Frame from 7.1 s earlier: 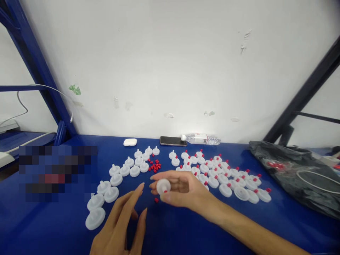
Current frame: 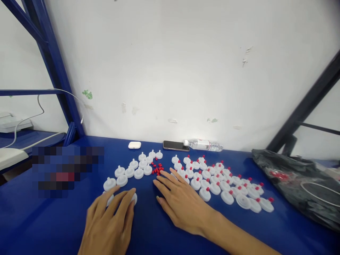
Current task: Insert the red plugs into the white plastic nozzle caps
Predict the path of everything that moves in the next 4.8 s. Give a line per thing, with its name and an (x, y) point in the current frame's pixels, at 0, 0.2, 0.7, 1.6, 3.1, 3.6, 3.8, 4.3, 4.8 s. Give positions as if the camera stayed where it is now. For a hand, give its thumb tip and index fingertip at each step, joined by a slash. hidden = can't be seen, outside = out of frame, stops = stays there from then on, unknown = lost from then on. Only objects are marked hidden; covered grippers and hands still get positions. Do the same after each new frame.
white nozzle cap: (132, 199) (139, 205) (143, 206) (144, 207) (166, 222) (167, 218) (167, 218) (157, 212) (162, 207)
small red plug: hidden hidden hidden hidden (168, 236) (164, 220) (163, 216) (161, 206) (163, 201)
left hand: (133, 203)/(136, 189) (142, 206)/(142, 187) (149, 209)/(145, 197) (146, 211)/(148, 190) unknown
right hand: (157, 199)/(152, 182) (157, 199)/(153, 181) (166, 191)/(160, 189) (160, 201)/(156, 199) outside/(143, 207) (161, 248)/(145, 227) (160, 247)/(146, 229) (155, 214)/(156, 205) (168, 191)/(165, 187)

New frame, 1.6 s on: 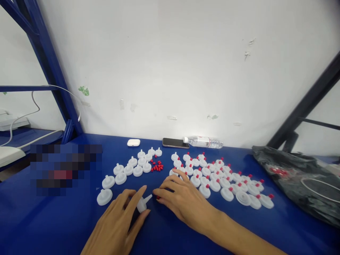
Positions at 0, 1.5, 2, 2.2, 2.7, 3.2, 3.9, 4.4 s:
white nozzle cap: (142, 205) (165, 221) (166, 217) (166, 216) (156, 210) (161, 205) (164, 204) (173, 190)
small red plug: hidden (166, 235) (163, 219) (162, 214) (159, 204) (162, 199) (163, 199) hidden
right hand: (159, 198)/(155, 197) outside/(140, 206) (158, 248)/(143, 226) (158, 247)/(144, 227) (153, 212)/(154, 203) (167, 189)/(164, 185) (186, 178)/(176, 181) (175, 190)/(169, 191)

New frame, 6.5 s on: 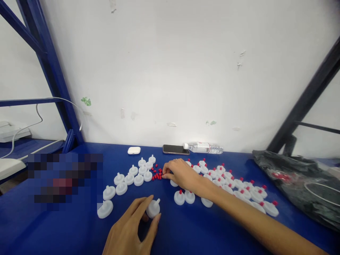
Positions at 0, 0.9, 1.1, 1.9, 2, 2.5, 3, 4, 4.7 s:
white nozzle cap: (153, 208) (150, 207) (150, 207) (147, 206) (148, 207) (150, 210) (150, 211) (149, 210) (152, 218)
small red plug: hidden (157, 198) (157, 199) (154, 203) (153, 211) (155, 213) (155, 215) (155, 218) hidden
small red plug: hidden hidden hidden hidden (157, 203) (157, 203) (159, 205) (158, 195) (155, 204)
left hand: (154, 211)/(155, 197) (151, 209)/(152, 195) (153, 210)/(153, 196) (155, 208)/(154, 192) (156, 209)/(155, 194) (156, 213)/(157, 196) (159, 216)/(161, 198) (157, 216)/(156, 195) (157, 212)/(158, 212)
right hand: (164, 177)/(165, 176) (156, 202)/(157, 200) (156, 202)/(157, 201) (158, 215)/(153, 200) (161, 219)/(154, 201) (160, 213)/(156, 202) (162, 216)/(158, 205) (159, 206)/(157, 196) (154, 225)/(153, 212)

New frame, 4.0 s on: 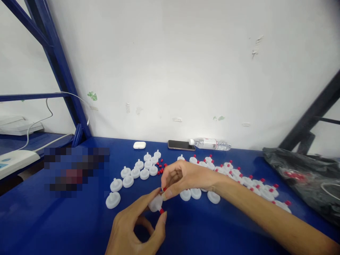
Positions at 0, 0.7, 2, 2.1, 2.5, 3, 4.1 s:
white nozzle cap: (156, 203) (158, 211) (161, 206) (168, 196) (180, 186) hidden hidden
white nozzle cap: (113, 200) (113, 200) (113, 200) (113, 200) (134, 202) (152, 213) (149, 203)
small red plug: (161, 211) hidden (162, 199) (169, 187) hidden hidden hidden
small red plug: (165, 189) (162, 198) hidden hidden (168, 174) (156, 206) hidden
left hand: (163, 210)/(163, 189) (163, 206)/(164, 205) (157, 205)/(155, 184) (143, 196)/(139, 178) (132, 202)/(134, 195) (154, 211)/(149, 179) (149, 201)/(145, 184)
right hand: (166, 200)/(164, 191) (162, 219)/(160, 206) (165, 198)/(160, 204) (172, 190)/(168, 194) (166, 180)/(164, 178) (154, 214)/(153, 212) (147, 218)/(145, 212)

